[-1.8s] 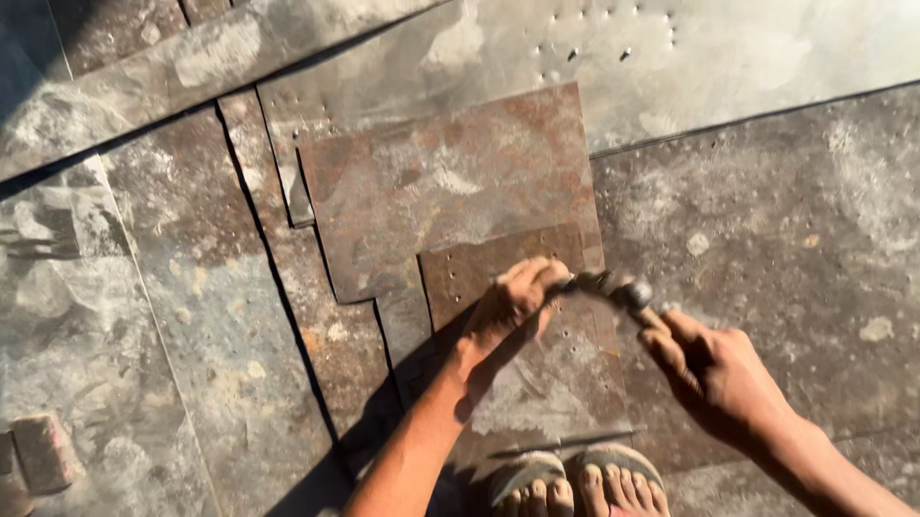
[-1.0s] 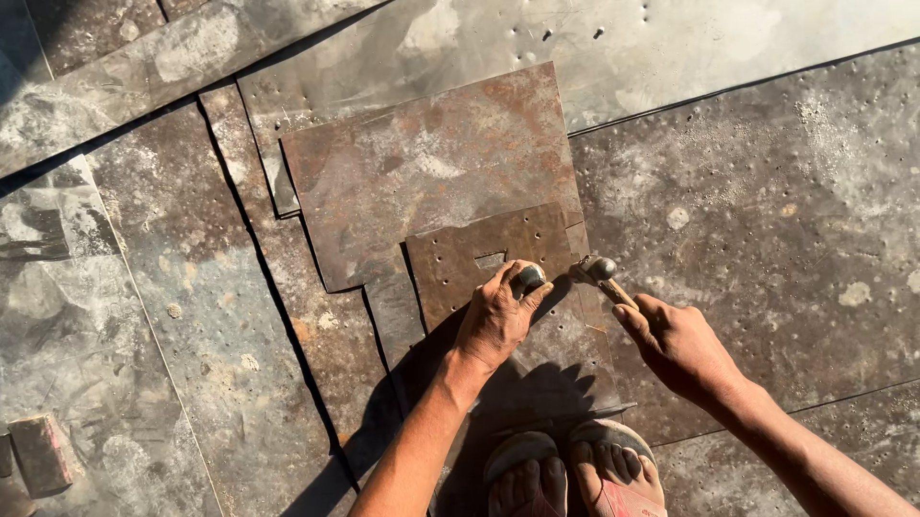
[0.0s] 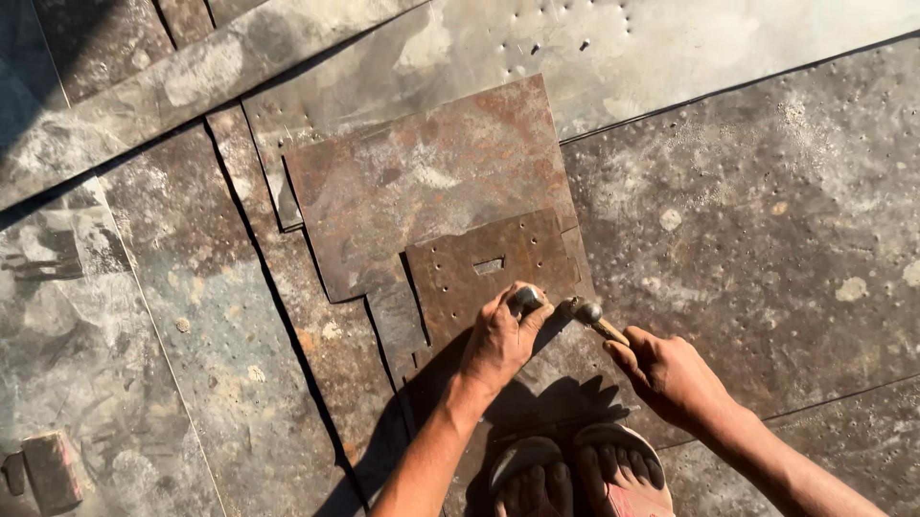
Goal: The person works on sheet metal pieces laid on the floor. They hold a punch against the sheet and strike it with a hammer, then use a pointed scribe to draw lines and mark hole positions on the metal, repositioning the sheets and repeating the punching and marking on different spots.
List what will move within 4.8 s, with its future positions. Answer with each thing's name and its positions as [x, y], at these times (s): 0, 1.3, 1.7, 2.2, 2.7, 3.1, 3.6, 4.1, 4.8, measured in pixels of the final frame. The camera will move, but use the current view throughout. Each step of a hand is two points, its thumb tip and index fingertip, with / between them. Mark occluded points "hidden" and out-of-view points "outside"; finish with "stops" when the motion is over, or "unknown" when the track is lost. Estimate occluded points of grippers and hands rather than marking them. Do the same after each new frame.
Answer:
hammer with wooden handle: [612, 333] [619, 341] [620, 337] [652, 326] [664, 375] [734, 343] [734, 343] [723, 333] [709, 404]
short steel punch: [526, 300] [541, 318] [539, 322] [547, 329] [572, 347] [498, 325] [492, 355] [562, 360] [601, 389]
left hand: [550, 305]/[541, 301] [550, 324]/[546, 307] [558, 328]/[549, 316] [541, 326]/[553, 321] [558, 339]/[565, 330] [520, 333]/[515, 335] [509, 368]/[492, 371] [586, 363]/[578, 357] [586, 388]/[596, 371]
right hand: [615, 350]/[636, 357] [625, 361]/[648, 375] [617, 350]/[638, 370] [652, 337]/[658, 369] [657, 392]/[669, 396] [657, 381]/[656, 348] [564, 429]/[564, 415] [680, 349]/[707, 334] [696, 416]/[706, 413]

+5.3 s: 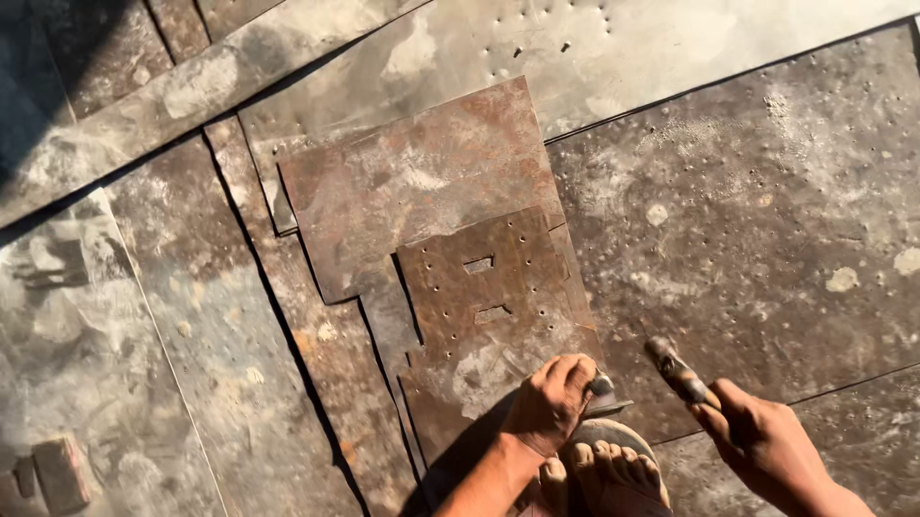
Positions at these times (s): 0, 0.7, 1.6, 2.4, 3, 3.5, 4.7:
hammer with wooden handle: [706, 404] [741, 374] stops
short steel punch: [598, 383] [507, 371] hidden [507, 394] hidden hidden hidden
thin pointed metal scribe: [601, 411] [542, 416] [694, 299] [718, 349] [657, 295] [672, 375] [647, 348]
left hand: [587, 385]/[592, 369] [516, 380]/[497, 379] [554, 341]/[539, 266] [532, 341]/[532, 250] [560, 346]/[537, 245] [548, 327]/[533, 242] [545, 319]/[536, 245]
right hand: [696, 406]/[722, 407] [571, 436]/[560, 412] [654, 307]/[653, 303] [659, 314]/[651, 326] [644, 307]/[640, 307] [610, 346]/[600, 336] [597, 312]/[591, 295]

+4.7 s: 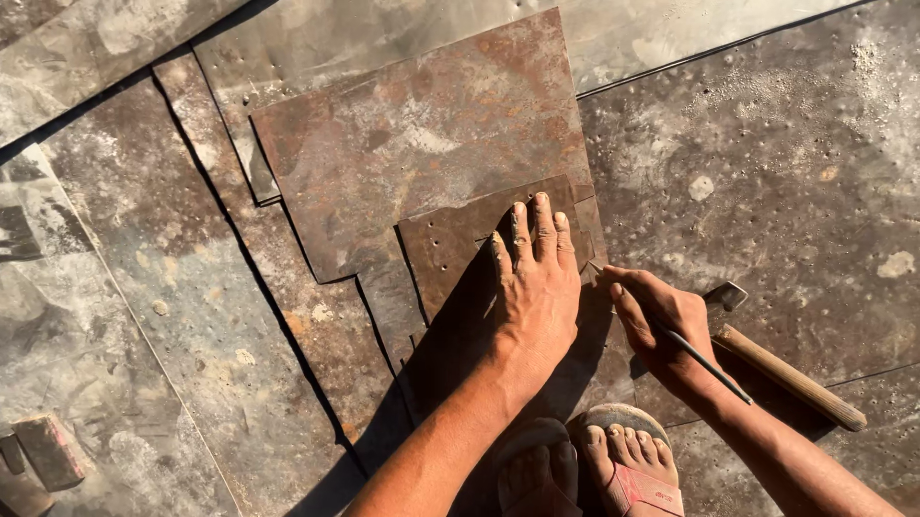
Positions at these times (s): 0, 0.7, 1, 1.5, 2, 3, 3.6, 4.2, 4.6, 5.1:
thin pointed metal scribe: [676, 337] [698, 358] [684, 320] [840, 225] [686, 308] [663, 268] [673, 257] [679, 231] [688, 226] [693, 236]
left hand: [558, 294]/[553, 214] [562, 284]/[554, 206] [557, 296]/[554, 211] [557, 281]/[555, 209] [557, 285]/[556, 213] [557, 263]/[552, 204] [551, 283]/[554, 214] [552, 290]/[549, 221] [563, 298]/[550, 224] [552, 284]/[548, 223]
right hand: [617, 290]/[610, 270] [635, 322]/[624, 307] [613, 289]/[607, 273] [681, 210]/[674, 216] [618, 265]/[615, 242] [597, 227]/[593, 210] [600, 242]/[605, 238] [595, 213]/[594, 203] [602, 225]/[604, 220] [614, 213]/[620, 211]

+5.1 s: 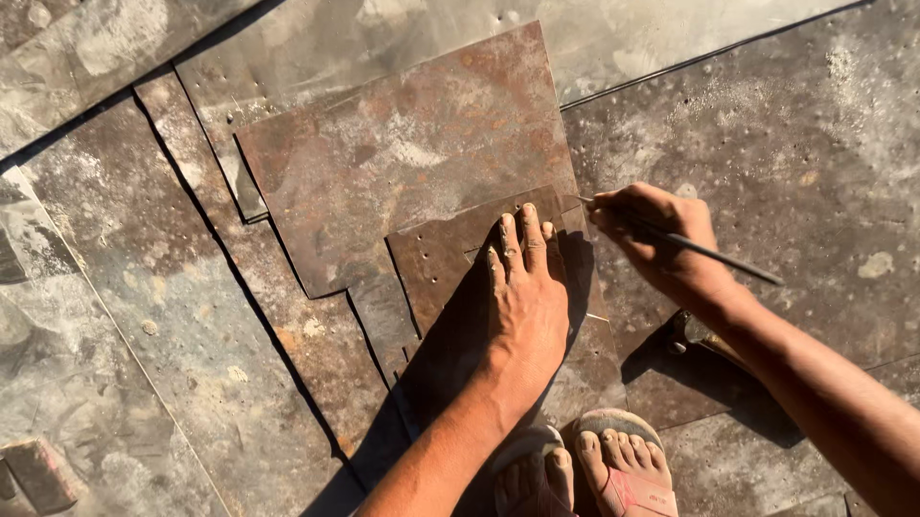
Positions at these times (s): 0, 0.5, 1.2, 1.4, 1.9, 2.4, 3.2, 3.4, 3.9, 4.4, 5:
thin pointed metal scribe: [681, 243] [659, 242] [667, 241] [673, 246] [715, 259] [476, 293] [482, 236] [499, 237] [385, 258] [355, 281] [348, 309]
left hand: [544, 293]/[538, 233] [574, 314]/[538, 235] [555, 302]/[552, 234] [557, 300]/[549, 229] [556, 273]/[547, 220] [505, 270]/[502, 258] [543, 200]/[536, 190] [545, 209]/[539, 204] [441, 231]/[433, 224] [406, 242]/[405, 246] [387, 255]/[375, 249]
right hand: [604, 222]/[609, 219] [582, 215]/[580, 200] [581, 215]/[584, 206] [585, 220]/[595, 218] [628, 241]/[629, 232] [524, 320]/[524, 253] [530, 326]/[506, 263] [533, 330]/[505, 270] [503, 309]/[461, 237] [498, 298]/[437, 240] [502, 279]/[432, 227]

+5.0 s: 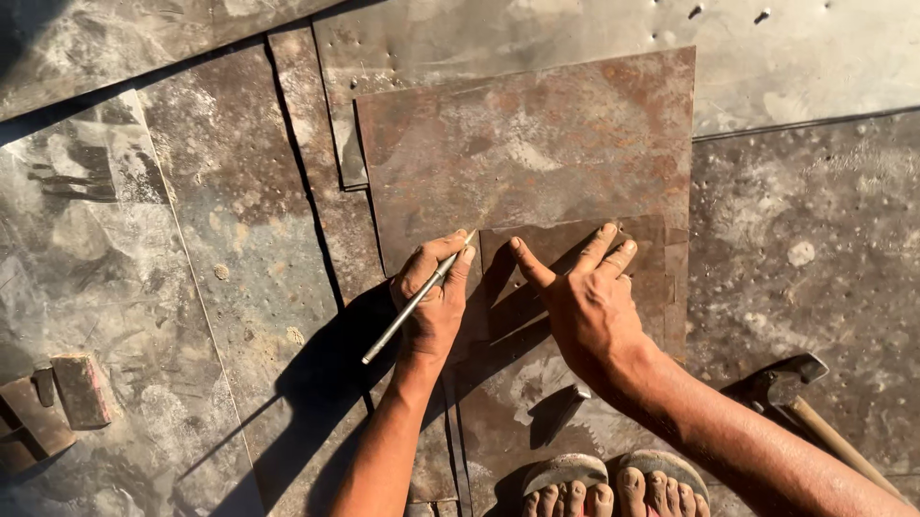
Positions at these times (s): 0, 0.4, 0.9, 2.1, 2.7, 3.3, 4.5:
thin pointed metal scribe: [420, 296] [445, 309] [456, 429] [395, 409] [415, 418] [424, 438] [406, 438]
left hand: [469, 251]/[458, 243] [479, 253]/[471, 249] [464, 372]/[470, 373] [450, 362]/[443, 354] [460, 364]/[450, 361] [461, 367]/[457, 367] [445, 379]/[435, 376]
right hand: [575, 299]/[517, 232] [576, 303]/[515, 236] [573, 295]/[515, 229] [503, 335]/[509, 257] [506, 336]/[508, 262] [506, 339]/[508, 267] [502, 347]/[477, 300]

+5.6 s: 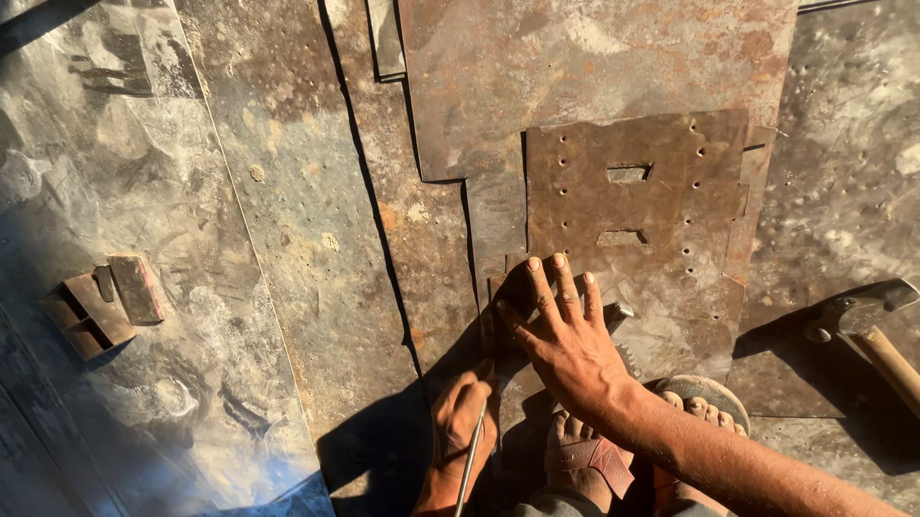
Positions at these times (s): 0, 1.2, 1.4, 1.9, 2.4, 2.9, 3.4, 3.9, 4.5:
thin pointed metal scribe: [474, 442] [693, 334] [739, 354] [721, 320] [720, 312] [701, 277] [709, 292] [732, 288] [717, 281]
left hand: [476, 388]/[483, 388] [624, 324]/[605, 322] [575, 304]/[565, 279] [590, 311]/[584, 277] [603, 322]/[588, 323] [615, 321]/[589, 264] [603, 315]/[587, 263] [610, 307]/[590, 254] [607, 305]/[591, 251]
right hand: [544, 350]/[497, 303] [640, 330]/[628, 305] [679, 316]/[674, 293] [653, 284]/[643, 261] [631, 280]/[627, 258] [620, 269]/[613, 260] [629, 262]/[630, 249] [660, 254]/[671, 252] [655, 250]/[669, 250]

